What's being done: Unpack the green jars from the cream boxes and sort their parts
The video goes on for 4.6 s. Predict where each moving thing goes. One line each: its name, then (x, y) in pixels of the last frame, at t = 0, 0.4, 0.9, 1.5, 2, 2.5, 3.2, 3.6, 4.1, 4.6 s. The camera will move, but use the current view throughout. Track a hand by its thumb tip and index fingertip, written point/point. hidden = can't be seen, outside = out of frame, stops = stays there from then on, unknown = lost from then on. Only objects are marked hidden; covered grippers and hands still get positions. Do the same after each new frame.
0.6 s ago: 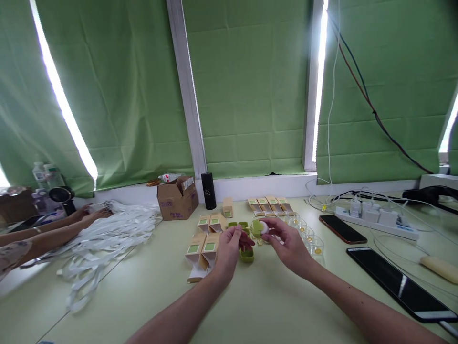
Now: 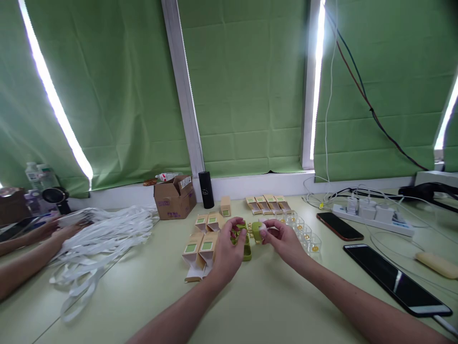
small white inner cup: (263, 229) (259, 235) (258, 238) (258, 237) (261, 235) (266, 224) (272, 221) (266, 232) (267, 240) (269, 243)
left hand: (244, 230)/(243, 222) (253, 240)/(253, 228) (253, 242)/(255, 230) (252, 242)/(257, 231) (256, 245)/(256, 228) (254, 240)/(252, 227) (244, 229)/(238, 217) (244, 229)/(239, 217) (245, 231)/(240, 218) (245, 233)/(240, 218)
right hand: (261, 230)/(260, 228) (260, 241)/(254, 230) (263, 243)/(254, 233) (262, 242)/(252, 233) (262, 240)/(257, 230) (268, 225)/(265, 221) (269, 224)/(268, 214) (275, 238)/(265, 228) (279, 250)/(269, 246) (282, 250)/(267, 240)

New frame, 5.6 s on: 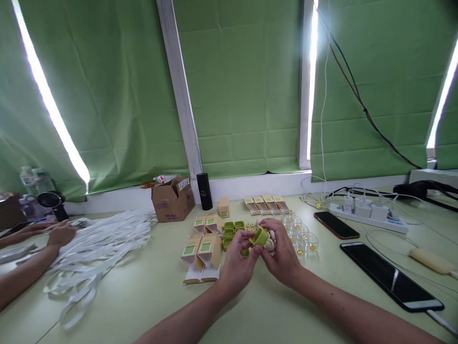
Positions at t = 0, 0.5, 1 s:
left hand: (261, 246)/(255, 239) (250, 234)/(246, 227) (250, 239)/(252, 234)

